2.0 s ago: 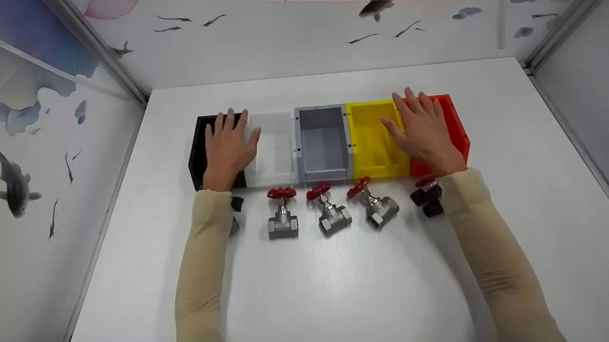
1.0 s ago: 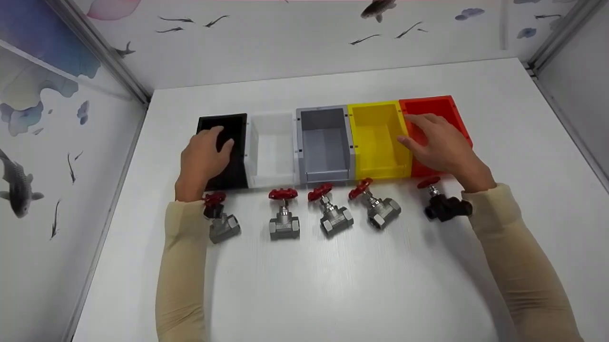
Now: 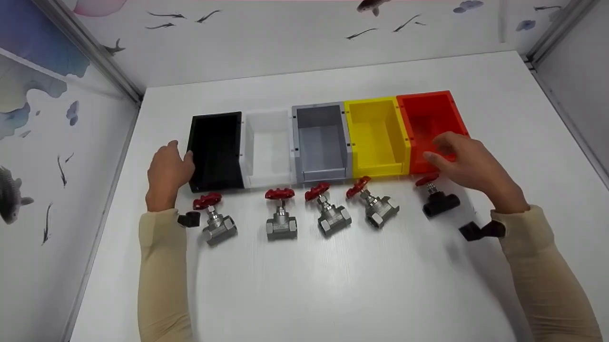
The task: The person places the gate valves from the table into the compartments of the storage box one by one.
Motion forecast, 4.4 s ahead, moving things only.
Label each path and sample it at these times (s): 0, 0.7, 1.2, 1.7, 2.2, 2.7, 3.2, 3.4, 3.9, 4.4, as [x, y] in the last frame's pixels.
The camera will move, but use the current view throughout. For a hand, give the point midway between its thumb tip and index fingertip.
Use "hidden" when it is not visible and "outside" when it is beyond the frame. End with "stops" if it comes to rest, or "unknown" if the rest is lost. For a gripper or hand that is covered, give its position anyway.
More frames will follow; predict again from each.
right hand: [431, 154] [439, 173] [438, 184] [436, 188] [439, 191] [436, 194] [432, 196] stops

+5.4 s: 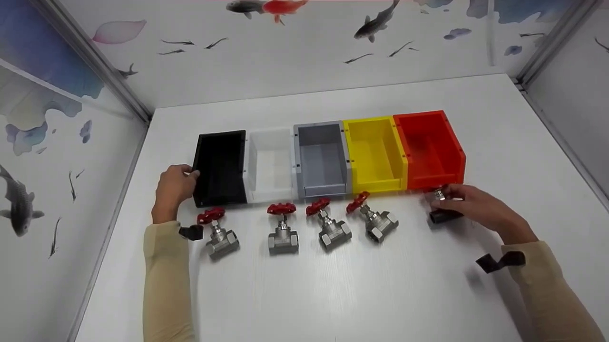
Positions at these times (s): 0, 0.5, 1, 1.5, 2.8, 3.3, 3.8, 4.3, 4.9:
black gate valve with red handwheel: [442, 203] [443, 196] [441, 178] [437, 162] [430, 154] [426, 154] [424, 153] stops
right hand: [439, 204] [440, 196] [437, 176] [433, 159] [427, 148] [423, 147] [420, 148] stops

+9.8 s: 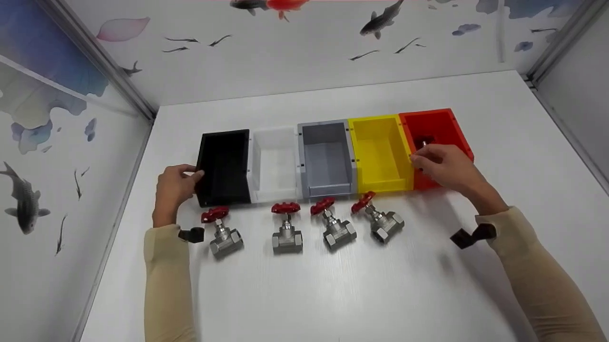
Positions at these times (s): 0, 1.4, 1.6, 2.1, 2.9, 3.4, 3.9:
right hand: [414, 161] [387, 200] [386, 202] [381, 203] [375, 211] stops

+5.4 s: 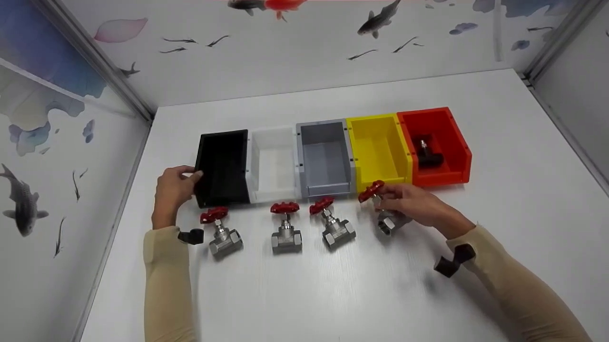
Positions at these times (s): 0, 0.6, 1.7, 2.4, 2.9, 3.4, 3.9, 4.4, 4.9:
silver gate valve with red handwheel: [383, 209] [387, 193] [390, 170] [388, 160] [383, 157] [384, 154] [378, 154] stops
right hand: [378, 204] [382, 187] [386, 164] [383, 156] [379, 151] [380, 147] [376, 146] stops

